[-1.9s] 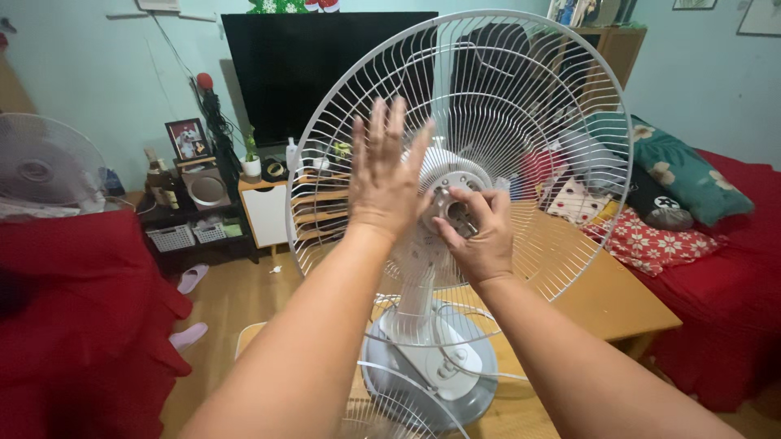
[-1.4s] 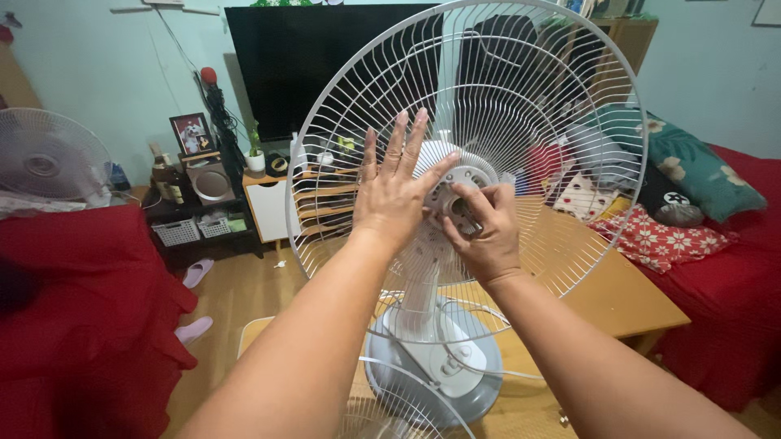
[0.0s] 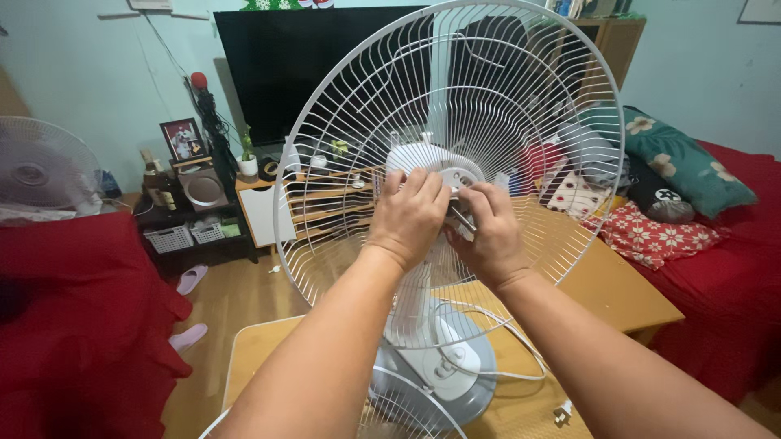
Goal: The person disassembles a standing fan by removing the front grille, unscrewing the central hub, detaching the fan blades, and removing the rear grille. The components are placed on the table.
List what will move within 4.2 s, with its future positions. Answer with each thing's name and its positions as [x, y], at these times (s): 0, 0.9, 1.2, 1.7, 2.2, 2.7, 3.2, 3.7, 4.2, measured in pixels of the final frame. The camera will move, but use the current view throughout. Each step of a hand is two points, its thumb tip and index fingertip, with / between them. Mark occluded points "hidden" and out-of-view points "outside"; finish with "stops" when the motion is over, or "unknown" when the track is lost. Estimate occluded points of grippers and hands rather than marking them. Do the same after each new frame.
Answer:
left hand: [438, 204]/[438, 199] [440, 205]/[450, 183] [442, 211]/[452, 179] [446, 194]/[443, 188] [448, 206]/[452, 193] [443, 213]/[459, 179] [441, 218]/[439, 185] [439, 227]/[431, 184] [440, 220]/[448, 181]

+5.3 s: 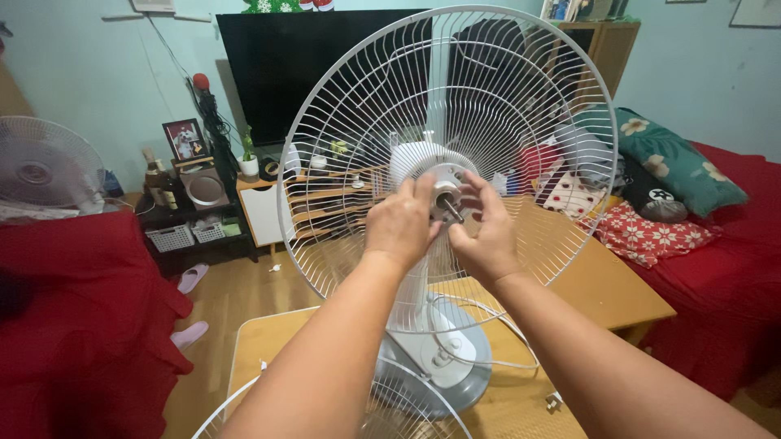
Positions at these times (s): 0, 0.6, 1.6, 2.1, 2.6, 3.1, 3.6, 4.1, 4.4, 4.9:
left hand: [437, 225]/[425, 185] [429, 221]/[441, 176] [439, 219]/[440, 176] [437, 218]/[450, 172] [444, 226]/[433, 191] [441, 223]/[447, 182] [443, 223]/[432, 186] [440, 235]/[423, 210] [448, 224]/[438, 185] [446, 223]/[428, 198]
right hand: [457, 225]/[469, 174] [475, 228]/[470, 190] [487, 197]/[469, 193] [491, 188]/[463, 197] [496, 186]/[465, 197] [497, 186]/[469, 198] [493, 179]/[468, 191] [489, 175]/[465, 181] [487, 185]/[460, 198] [482, 183]/[457, 191]

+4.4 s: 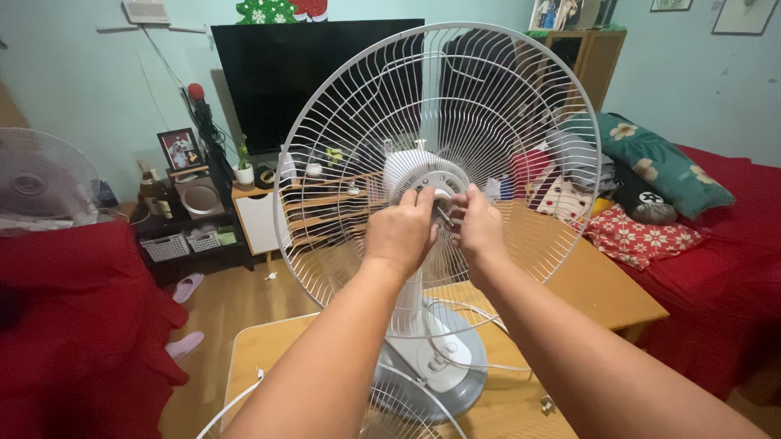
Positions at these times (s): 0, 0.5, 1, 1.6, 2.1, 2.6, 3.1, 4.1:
left hand: [437, 228]/[426, 190] [435, 227]/[418, 203] [436, 227]/[420, 198] [430, 227]/[410, 194] [439, 224]/[411, 207] [438, 218]/[421, 196] [438, 223]/[420, 190] [432, 228]/[416, 186]
right hand: [475, 189]/[450, 202] [470, 187]/[446, 195] [462, 180]/[437, 192] [463, 178]/[443, 189] [464, 187]/[449, 200] [461, 180]/[443, 194] stops

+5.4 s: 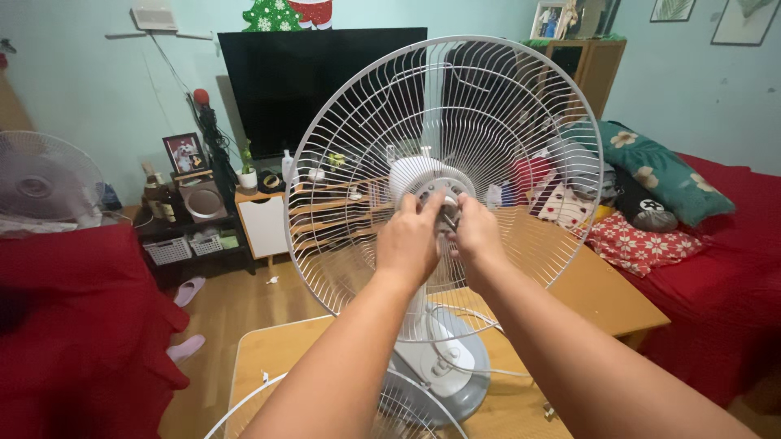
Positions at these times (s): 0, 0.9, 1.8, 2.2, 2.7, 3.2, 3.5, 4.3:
left hand: [433, 236]/[439, 196] [430, 199]/[416, 223] [423, 200]/[434, 226] [422, 209]/[416, 219] [428, 202]/[428, 232] [422, 214]/[413, 233] [431, 195]/[425, 236] [437, 202]/[422, 222]
right hand: [466, 199]/[450, 210] [474, 192]/[459, 201] [466, 195]/[449, 206] [466, 195]/[450, 207] [464, 193]/[450, 194] [466, 199]/[447, 204] stops

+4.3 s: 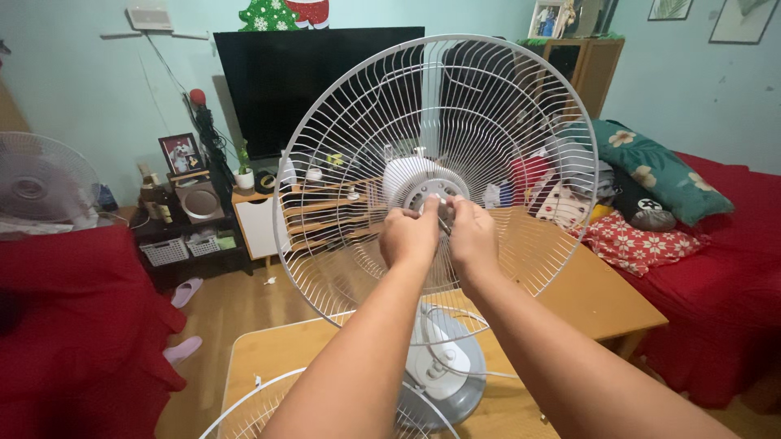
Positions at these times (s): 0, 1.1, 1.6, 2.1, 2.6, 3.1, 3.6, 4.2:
white plastic grille lock nut: [441, 212] [438, 212] [439, 215] [441, 233] [439, 242] [404, 316] [350, 423] outside
left hand: [432, 201]/[417, 222] [419, 205]/[411, 219] [433, 200]/[430, 233] [438, 214]/[436, 247] [440, 223]/[442, 254] [400, 298]/[403, 321] [351, 410]/outside outside
right hand: [461, 197]/[440, 203] [460, 202]/[444, 209] [462, 200]/[442, 206] [461, 213]/[447, 214] [453, 224]/[452, 216] [418, 304]/[409, 297] [365, 389]/[365, 392] outside

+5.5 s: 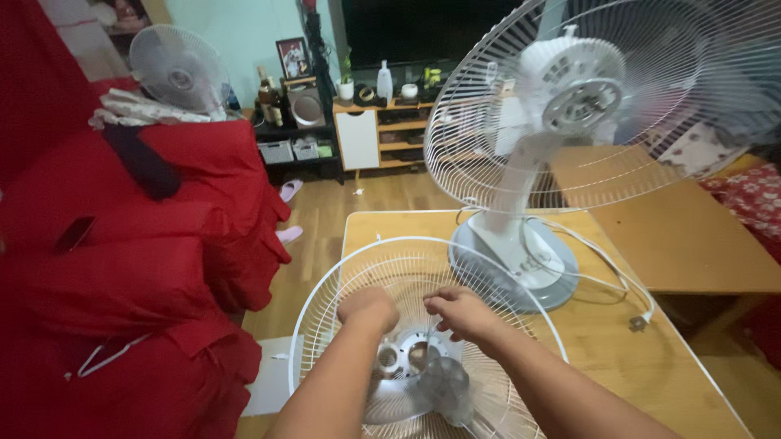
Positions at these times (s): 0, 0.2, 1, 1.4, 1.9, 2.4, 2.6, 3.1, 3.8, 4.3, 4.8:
white wire rear fan grille: [588, 100] [588, 100] [588, 100] [588, 100] [588, 100] [614, 89] [612, 93] [591, 108] [590, 110] [575, 140] [496, 231]
left hand: [384, 314]/[378, 309] [420, 283]/[404, 279] [466, 254]/[435, 249] [464, 239]/[418, 220] [525, 130]/[459, 110] [504, 69]/[486, 30] [488, 68]/[449, 33] [445, 116]/[436, 111] [434, 79]/[433, 99] [401, 91]/[392, 108] [328, 179]/[317, 192]
right hand: [430, 304]/[425, 304] [461, 281]/[452, 277] [498, 256]/[491, 249] [501, 250]/[507, 231] [647, 143]/[697, 122] [720, 108]/outside [741, 93]/outside [768, 105]/outside outside [771, 96]/outside [652, 195]/[724, 169]

